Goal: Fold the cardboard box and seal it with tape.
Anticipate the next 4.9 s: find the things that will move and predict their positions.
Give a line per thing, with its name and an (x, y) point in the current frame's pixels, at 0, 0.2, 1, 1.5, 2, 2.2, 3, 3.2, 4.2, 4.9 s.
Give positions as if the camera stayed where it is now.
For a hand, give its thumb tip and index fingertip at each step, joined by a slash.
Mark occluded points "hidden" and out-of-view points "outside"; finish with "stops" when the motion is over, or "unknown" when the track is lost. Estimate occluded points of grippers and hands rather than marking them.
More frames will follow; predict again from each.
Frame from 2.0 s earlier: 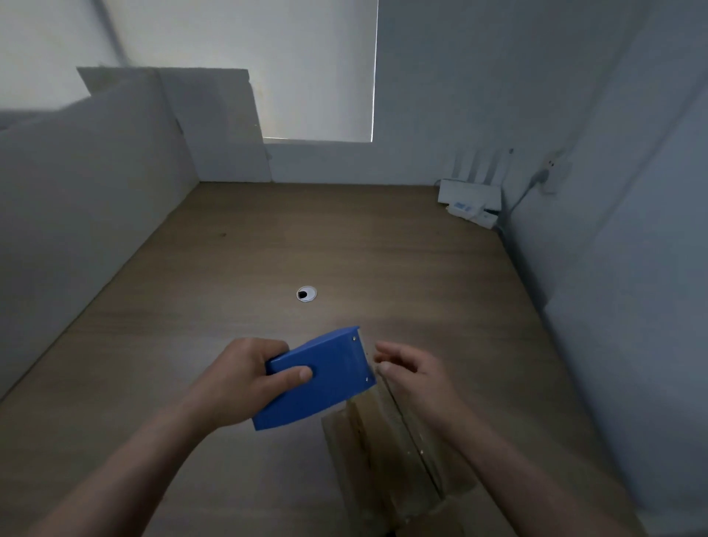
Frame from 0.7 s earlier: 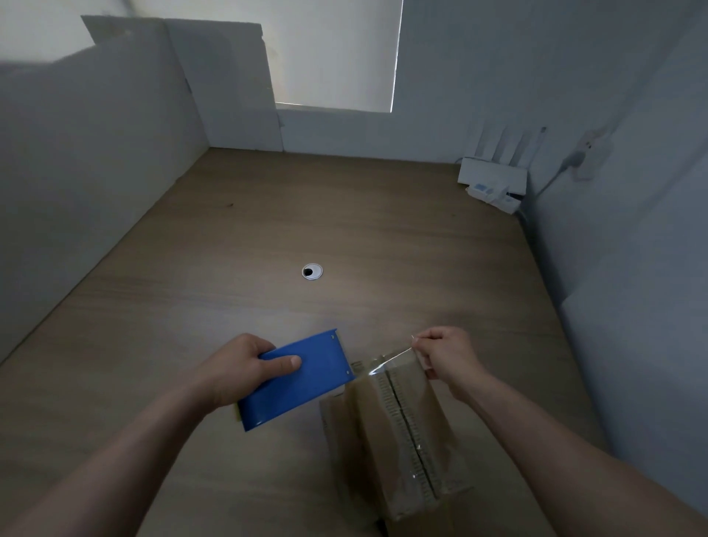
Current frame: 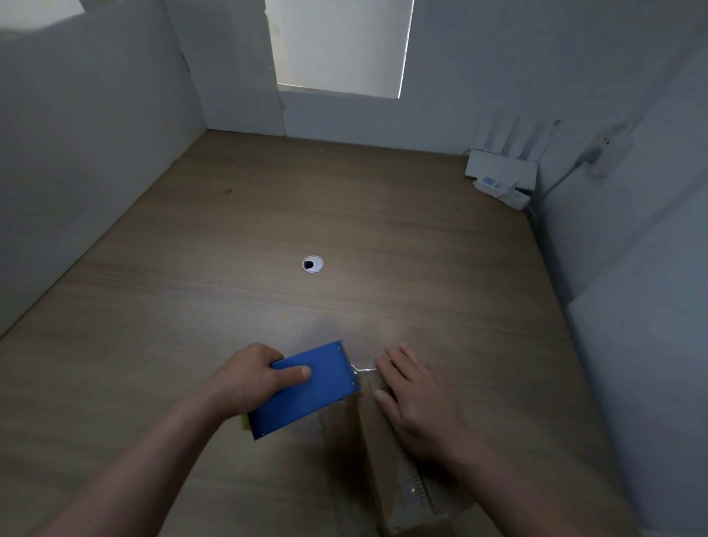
blue tape dispenser: (302, 390) (292, 393) (282, 409) (259, 411) (241, 406) (232, 408) (256, 390) (262, 392) (270, 396) (277, 394)
small cardboard box: (396, 454) (394, 457) (392, 460) (391, 463) (384, 473) (382, 478) (395, 493) (399, 490) (373, 444) (401, 462)
left hand: (310, 364)/(285, 385) (293, 372)/(271, 393) (299, 383)/(268, 386) (263, 389)/(235, 408) (244, 382)/(216, 406) (236, 383)/(209, 405) (259, 366)/(230, 393) (265, 366)/(236, 394) (274, 371)/(246, 393) (283, 365)/(252, 391)
right hand: (377, 388)/(376, 356) (374, 391)/(378, 351) (375, 394)/(369, 361) (350, 386)/(373, 383) (346, 372)/(368, 392) (349, 379)/(362, 394) (366, 384)/(391, 375) (368, 387)/(395, 395) (390, 379)/(434, 358) (380, 433)/(434, 367)

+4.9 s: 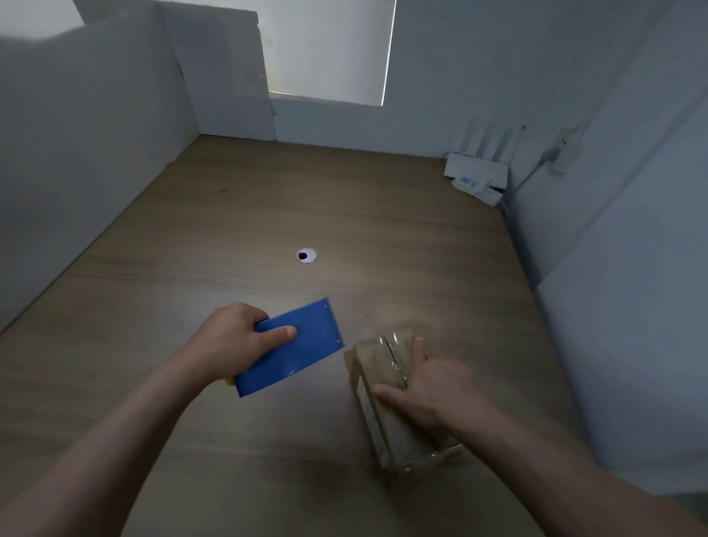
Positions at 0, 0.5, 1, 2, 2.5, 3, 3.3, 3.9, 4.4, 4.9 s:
blue tape dispenser: (289, 348) (323, 342) (332, 335) (310, 356) (306, 361) (312, 368) (313, 375) (272, 378) (267, 389) (267, 389)
small cardboard box: (396, 404) (414, 416) (414, 416) (410, 408) (404, 416) (405, 419) (404, 418) (405, 420) (414, 421) (414, 416)
left hand: (293, 322)/(267, 346) (330, 323)/(297, 335) (341, 320)/(307, 335) (318, 333)/(299, 353) (311, 342)/(286, 364) (320, 347)/(293, 362) (319, 357)/(296, 365) (283, 410)/(263, 390) (387, 359)/(355, 342) (384, 365)/(382, 350)
right hand: (378, 383)/(422, 331) (388, 334)/(378, 321) (394, 321)/(391, 330) (418, 322)/(443, 295) (386, 339)/(385, 339) (384, 341)/(384, 339) (384, 341)/(385, 338) (386, 348)/(388, 342) (390, 340)/(388, 328) (407, 348)/(405, 342)

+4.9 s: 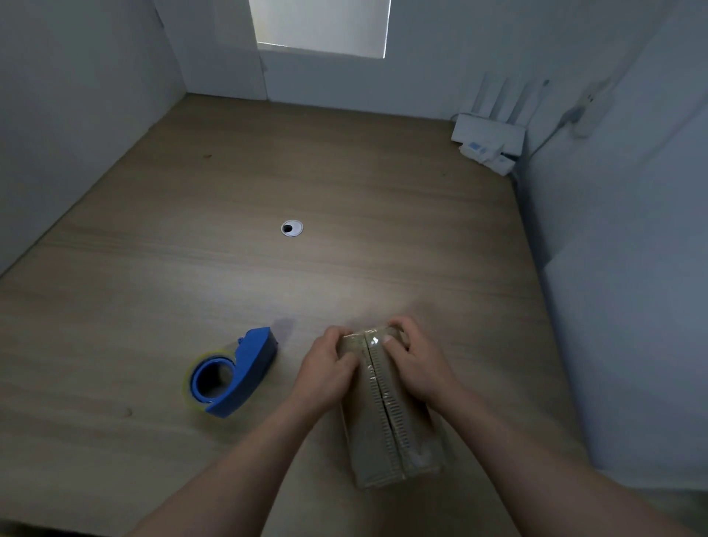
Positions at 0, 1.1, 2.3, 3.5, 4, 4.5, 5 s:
small cardboard box: (387, 407) (388, 412) (371, 393) (377, 396) (390, 365) (373, 388) (287, 464)
left hand: (356, 353)/(356, 336) (360, 335)/(364, 335) (379, 475)/(357, 363) (361, 373)/(322, 341) (352, 358)/(346, 346) (347, 430)/(355, 395) (252, 513)/(242, 449)
right hand: (383, 335)/(382, 328) (390, 323)/(390, 333) (379, 462)/(388, 392) (426, 372)/(404, 375) (452, 360)/(408, 344) (403, 410)/(402, 385) (340, 468)/(326, 447)

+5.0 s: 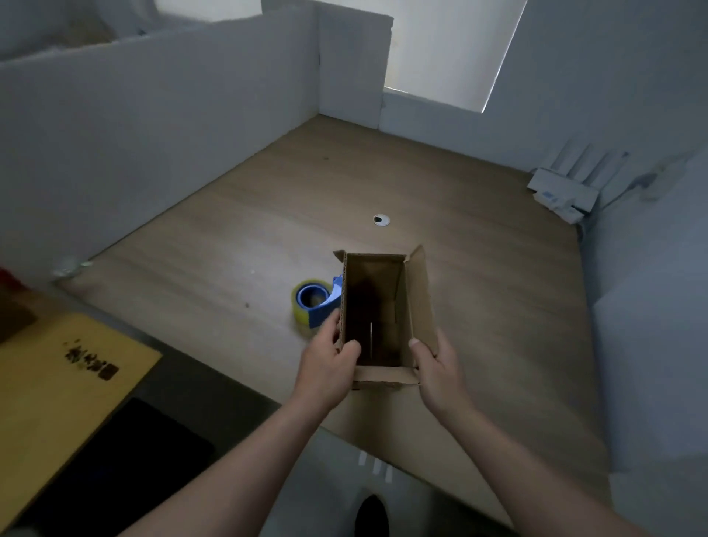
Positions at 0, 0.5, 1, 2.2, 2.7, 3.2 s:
small cardboard box: (382, 318) (240, 330) (118, 334) hidden hidden hidden
left hand: (353, 341)/(353, 306) (189, 353)/(177, 305) (77, 392)/(33, 340) unknown
right hand: (411, 337)/(404, 323) (275, 329)/(280, 279) (162, 351)/(150, 280) unknown

